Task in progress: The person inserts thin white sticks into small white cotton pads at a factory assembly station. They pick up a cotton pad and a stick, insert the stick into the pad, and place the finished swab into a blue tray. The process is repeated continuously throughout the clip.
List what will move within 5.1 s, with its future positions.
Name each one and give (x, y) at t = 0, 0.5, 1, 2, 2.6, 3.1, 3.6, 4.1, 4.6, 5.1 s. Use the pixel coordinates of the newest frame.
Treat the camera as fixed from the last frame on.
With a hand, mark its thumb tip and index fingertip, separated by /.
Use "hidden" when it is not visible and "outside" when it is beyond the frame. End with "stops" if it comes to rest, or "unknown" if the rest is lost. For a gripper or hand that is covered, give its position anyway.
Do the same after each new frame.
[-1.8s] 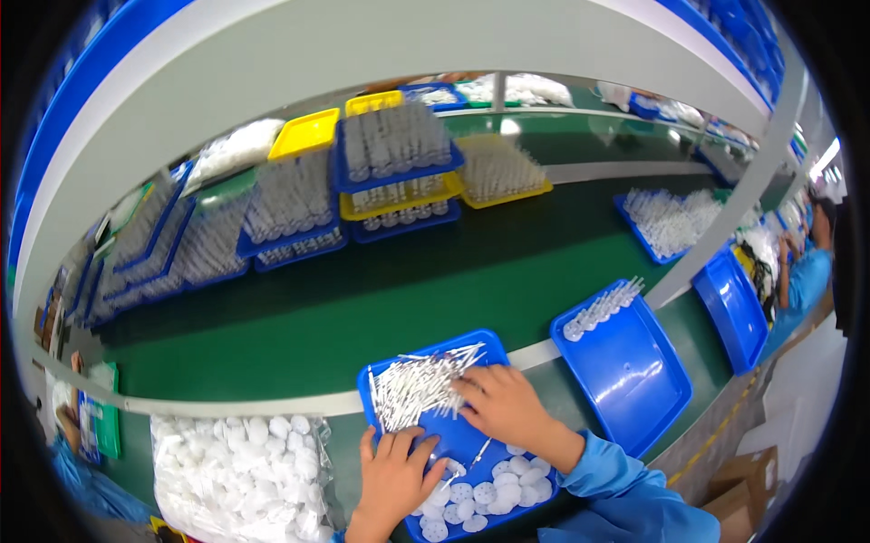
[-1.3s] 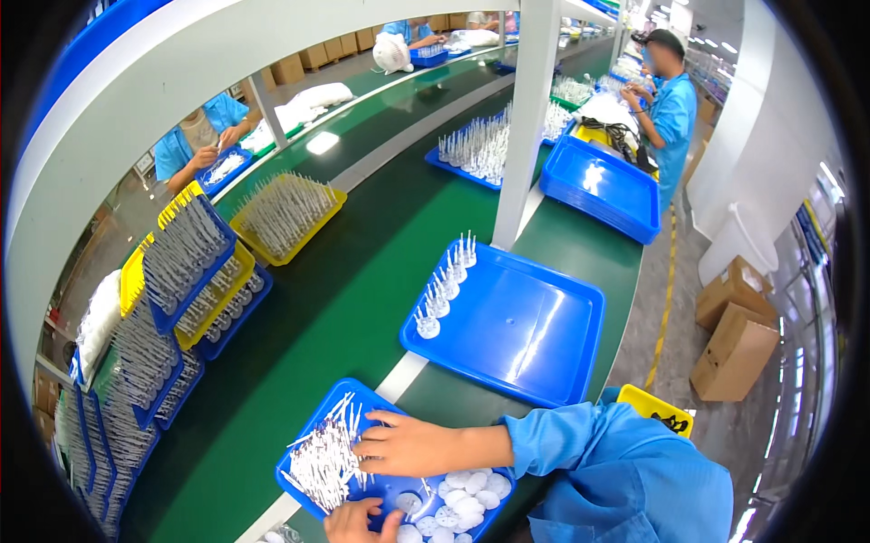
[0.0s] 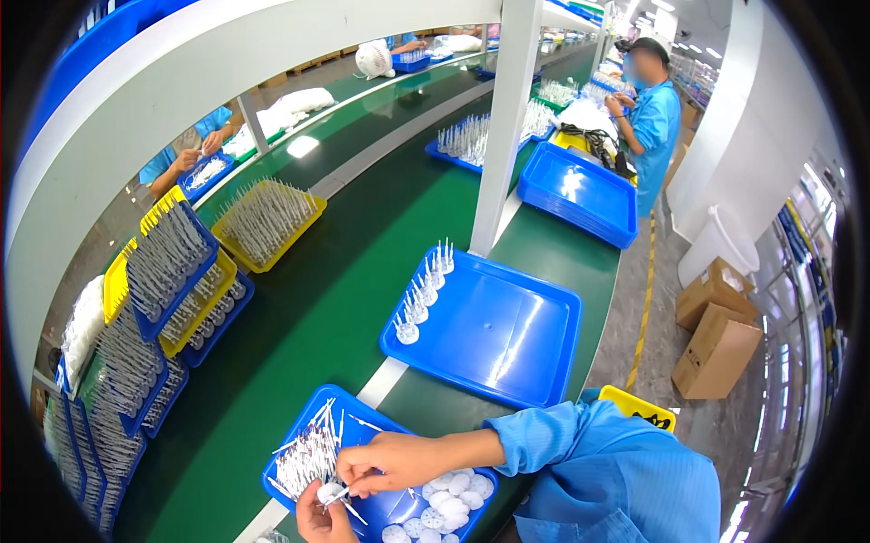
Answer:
white perforated round pad: (329, 494) (343, 488) (337, 480) (347, 478) (351, 480) (357, 489) (358, 486) (361, 486) (368, 484) (367, 481)
thin white stick: (340, 495) (355, 485) (357, 476) (369, 476) (362, 475) hidden hidden hidden hidden hidden
left hand: (333, 498)/(315, 483) (347, 490)/(333, 477) (344, 485)/(325, 469) (354, 484)/(336, 470) (365, 487)/(340, 473) (373, 489)/(346, 475) (376, 491)/(334, 473) (375, 490)/(341, 474) stops
right hand: (354, 490)/(352, 484) (367, 484)/(359, 477) (371, 479)/(356, 474) (364, 474)/(363, 466) (361, 471)/(357, 465) (376, 488)/(350, 473) (378, 481)/(355, 468) (382, 485)/(361, 472) (378, 476)/(373, 467) (377, 476)/(373, 463)

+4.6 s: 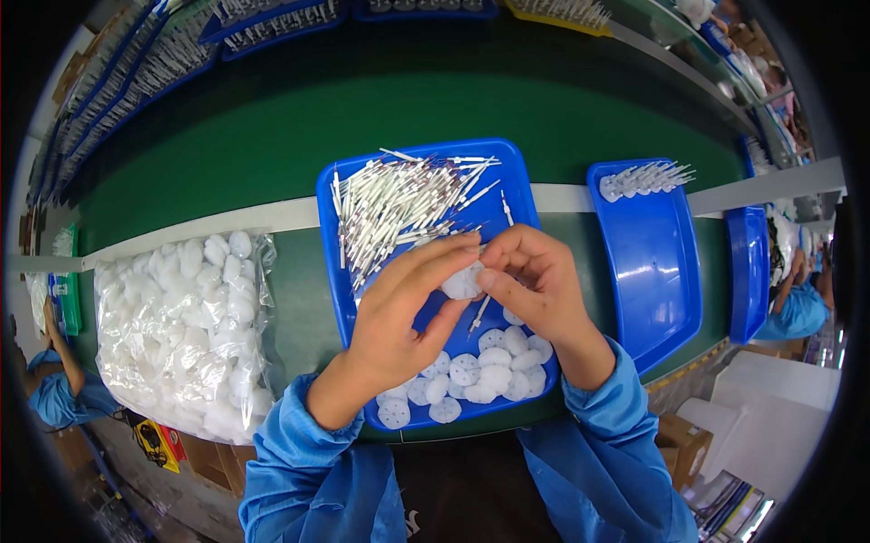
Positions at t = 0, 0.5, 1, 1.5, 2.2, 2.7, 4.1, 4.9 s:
white perforated round pad: (464, 280) (464, 275) (468, 280) (466, 279) (465, 339) (393, 264) (392, 266) (376, 258)
left hand: (461, 298)/(474, 247) (453, 293)/(466, 244) (451, 293)/(468, 254) (457, 300)/(464, 249) (452, 349)/(474, 336) (395, 276)/(392, 251) (386, 266)/(388, 247) (377, 263)/(374, 241)
right hand: (480, 281)/(485, 266) (477, 279)/(489, 263) (481, 279)/(489, 268) (481, 278)/(485, 268) (484, 324)/(484, 331) (487, 219)/(481, 212) (428, 295)/(430, 276) (420, 290)/(419, 268)

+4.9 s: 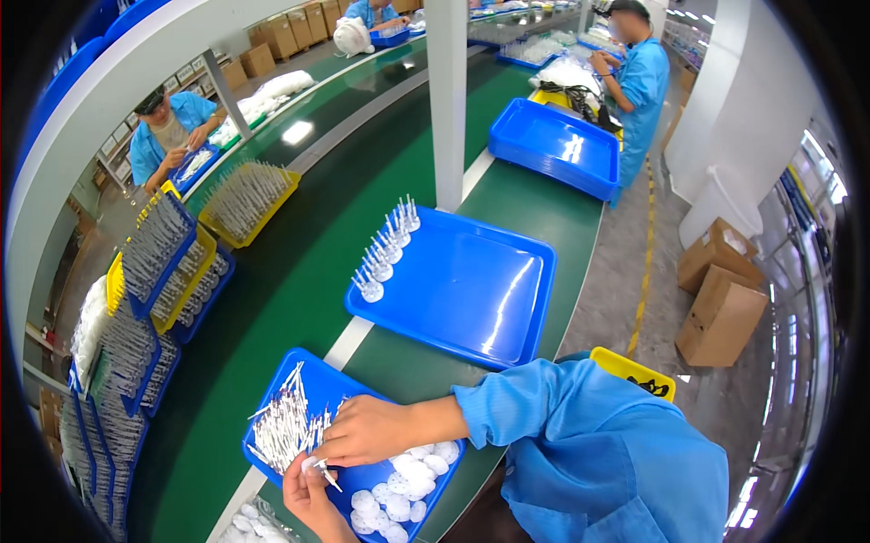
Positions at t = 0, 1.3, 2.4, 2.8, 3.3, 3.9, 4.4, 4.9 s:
white perforated round pad: (313, 464) (327, 433) (306, 442) (313, 444) (322, 447) (326, 453) stops
thin white stick: (322, 463) (355, 416) (322, 437) (330, 438) (332, 442) hidden hidden hidden
left hand: (313, 467)/(305, 456) (329, 438)/(322, 422) (315, 446)/(300, 430) (318, 450)/(303, 435) (329, 454)/(312, 439) (344, 457)/(310, 443) (347, 459)/(313, 448) (347, 462)/(311, 451)
right hand: (335, 463)/(320, 455) (350, 428)/(338, 427) (334, 433)/(322, 430) (340, 437)/(331, 431) (338, 440)/(336, 433) (338, 447)/(317, 432) (341, 453)/(324, 441) (344, 454)/(328, 443)

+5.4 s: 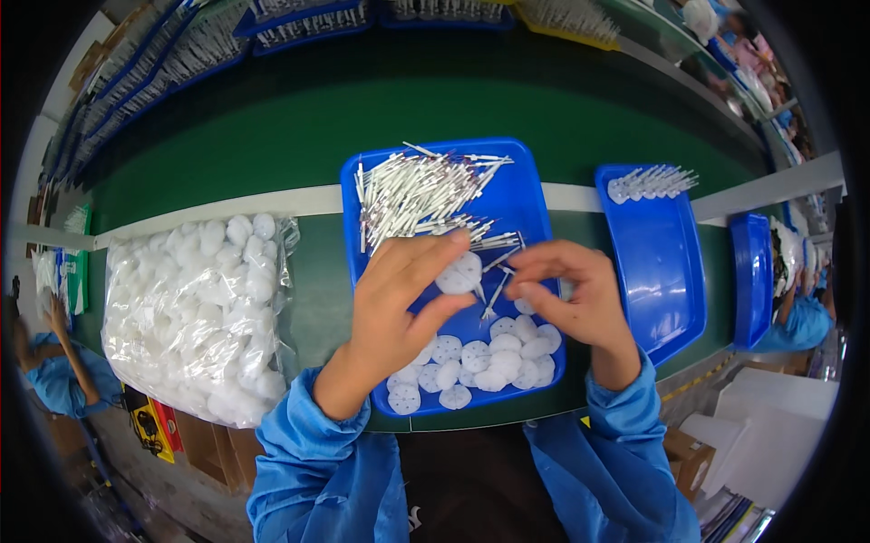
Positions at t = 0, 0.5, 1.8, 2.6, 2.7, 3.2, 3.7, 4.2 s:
white perforated round pad: (458, 273) (458, 239) (473, 218) (475, 246) (475, 242) (481, 224) (450, 248) (462, 259)
thin white stick: hidden hidden (501, 232) (498, 252) (497, 250) (517, 235) (480, 262) (475, 263)
left hand: (468, 294)/(472, 248) (456, 228)/(464, 208) (471, 219)/(475, 205) (473, 249)/(479, 236) (471, 245)/(478, 233) (473, 233)/(481, 206) (443, 260)/(455, 232) (448, 275)/(468, 242)
right hand: (513, 289)/(511, 271) (513, 280)/(511, 279) (506, 229)/(508, 224) (504, 257)/(503, 247) (511, 256)/(511, 244) (516, 248)/(511, 233) (489, 277)/(487, 261) (477, 275)/(485, 268)

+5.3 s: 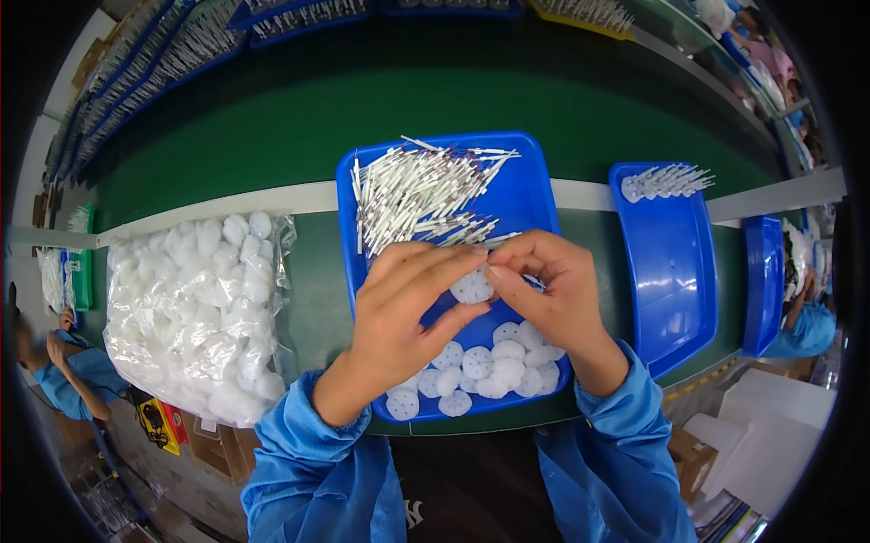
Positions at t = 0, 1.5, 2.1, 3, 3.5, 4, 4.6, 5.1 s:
white perforated round pad: (472, 282) (488, 217) (434, 240) (442, 238) (451, 249) (454, 247) (460, 271) (473, 280)
left hand: (476, 305)/(478, 253) (496, 219)/(498, 200) (433, 265)/(443, 229) (433, 268)/(443, 229) (437, 278)/(446, 244) (455, 286)/(449, 241) (475, 312)/(464, 252) (476, 317)/(477, 264)
right hand: (488, 284)/(487, 261) (555, 218)/(551, 201) (482, 269)/(477, 252) (480, 273)/(480, 254) (478, 269)/(486, 252) (478, 279)/(483, 255) (483, 284)/(481, 259) (491, 304)/(492, 273)

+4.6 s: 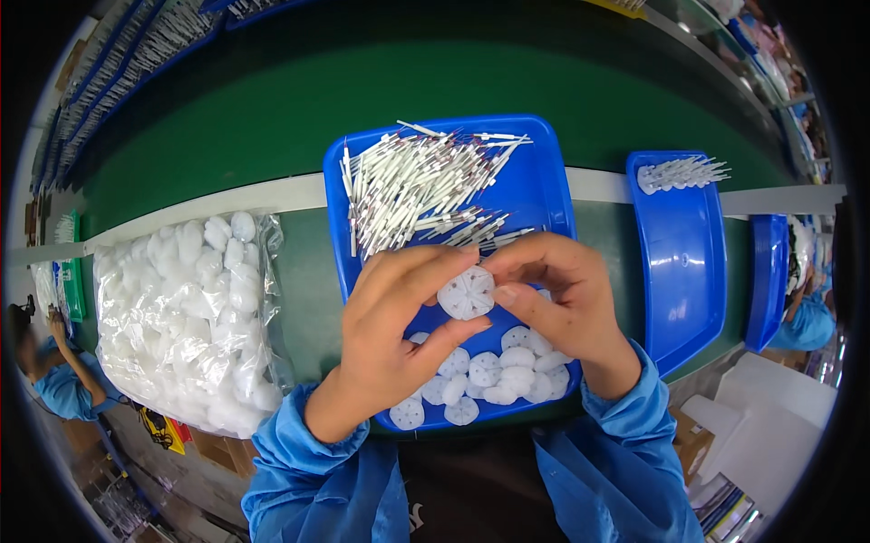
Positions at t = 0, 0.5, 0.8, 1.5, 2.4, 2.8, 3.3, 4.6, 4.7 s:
white perforated round pad: (466, 292) (482, 301) (488, 321) (495, 323) (479, 321) (703, 210) (709, 200) stops
left hand: (480, 323)/(469, 261) (481, 327)/(484, 275) (482, 347)/(488, 298) (474, 341)/(489, 302) (441, 325)/(450, 310) (413, 332)/(422, 316) (406, 332)/(417, 318) (446, 268)/(454, 252) (449, 275)/(451, 247)
right hand: (490, 295)/(488, 267) (498, 315)/(500, 281) (504, 324)/(501, 303) (499, 335)/(504, 311) (495, 331)/(491, 315) (700, 220)/(705, 224) (679, 231)/(684, 225) (488, 267)/(490, 242) (486, 270)/(486, 248)

